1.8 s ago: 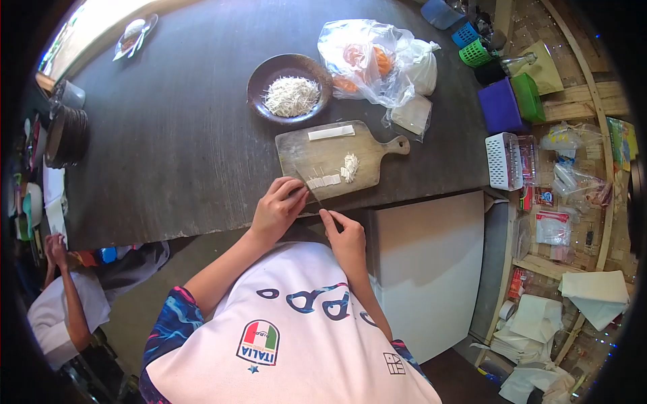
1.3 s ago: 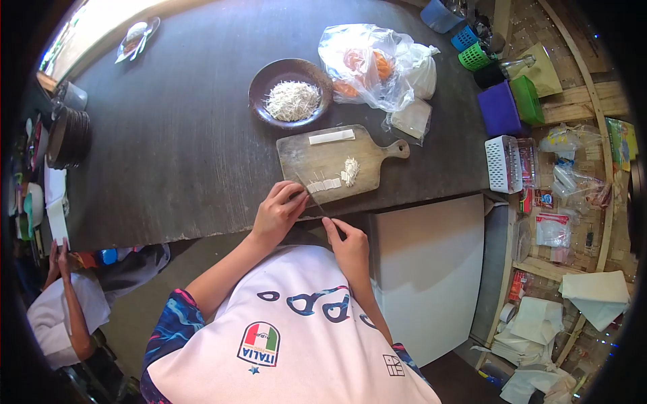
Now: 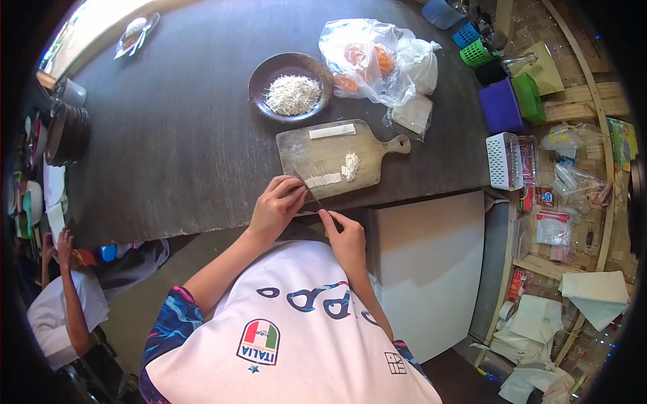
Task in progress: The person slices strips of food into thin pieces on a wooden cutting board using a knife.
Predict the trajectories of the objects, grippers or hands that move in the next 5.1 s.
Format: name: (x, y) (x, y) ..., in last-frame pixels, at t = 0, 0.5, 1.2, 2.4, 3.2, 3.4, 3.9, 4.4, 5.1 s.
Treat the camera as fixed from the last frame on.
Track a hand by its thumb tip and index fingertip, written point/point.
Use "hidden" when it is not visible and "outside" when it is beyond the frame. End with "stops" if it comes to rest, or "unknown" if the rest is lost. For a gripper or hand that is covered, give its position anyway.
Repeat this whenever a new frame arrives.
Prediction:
right hand: (320, 212)/(326, 215) (322, 216)/(327, 218) (318, 212)/(324, 215) (318, 211)/(323, 214) (325, 225)/(330, 227) (325, 225)/(331, 226) (323, 219)/(329, 220) (325, 217)/(329, 218) (329, 223)/(333, 223)

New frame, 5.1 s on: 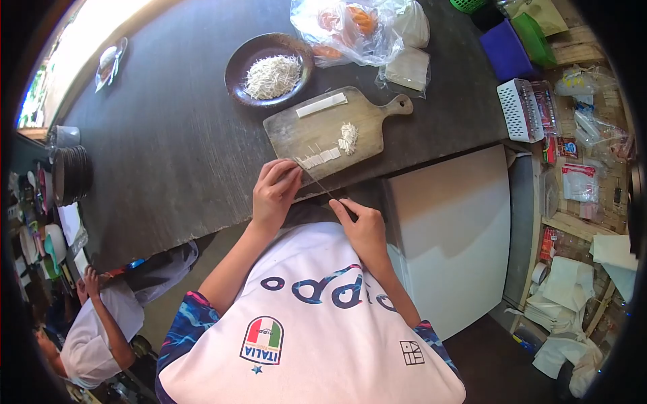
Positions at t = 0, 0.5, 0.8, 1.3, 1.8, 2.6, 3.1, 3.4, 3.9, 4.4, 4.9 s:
small kitchen knife: (319, 185) (317, 182) (316, 181) (315, 180) (314, 178) (328, 172) (334, 169) (344, 163) (347, 160) (343, 154) (347, 161)
pale food strip: hidden hidden hidden hidden hidden (322, 107) (330, 99) (331, 101) (293, 158) (324, 162) (328, 155)
left hand: (298, 176)/(299, 168) (299, 176)/(298, 169) (298, 176)/(298, 170) (298, 176)/(298, 169) (277, 163)/(276, 156) (298, 135)/(300, 120) (326, 108)/(325, 101) (325, 106)/(323, 105) (303, 158)/(305, 149) (319, 169)/(321, 160) (325, 169)/(331, 155)
right hand: (332, 203)/(340, 201) (328, 200)/(338, 199) (327, 198)/(336, 199) (326, 198)/(334, 196) (329, 197)/(333, 204) (343, 190)/(343, 196) (351, 190)/(349, 197) (358, 182)/(353, 191) (363, 178)/(361, 182) (361, 173)/(358, 175) (369, 180)/(372, 172)

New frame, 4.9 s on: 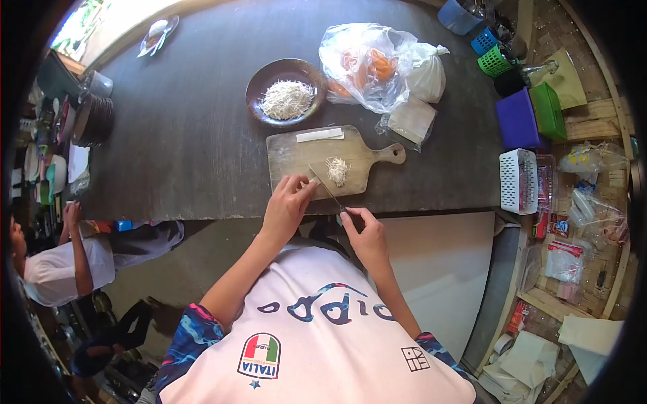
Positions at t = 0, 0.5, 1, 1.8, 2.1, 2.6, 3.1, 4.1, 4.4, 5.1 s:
small kitchen knife: (330, 193) (333, 202) (334, 205) (334, 202) (338, 208) (329, 196) stops
right hand: (344, 215)/(350, 209) (344, 221)/(350, 221) (342, 222)/(351, 226) (342, 219)/(349, 226) (345, 225)/(353, 232) (340, 215)/(347, 223) (335, 210)/(343, 215) stops

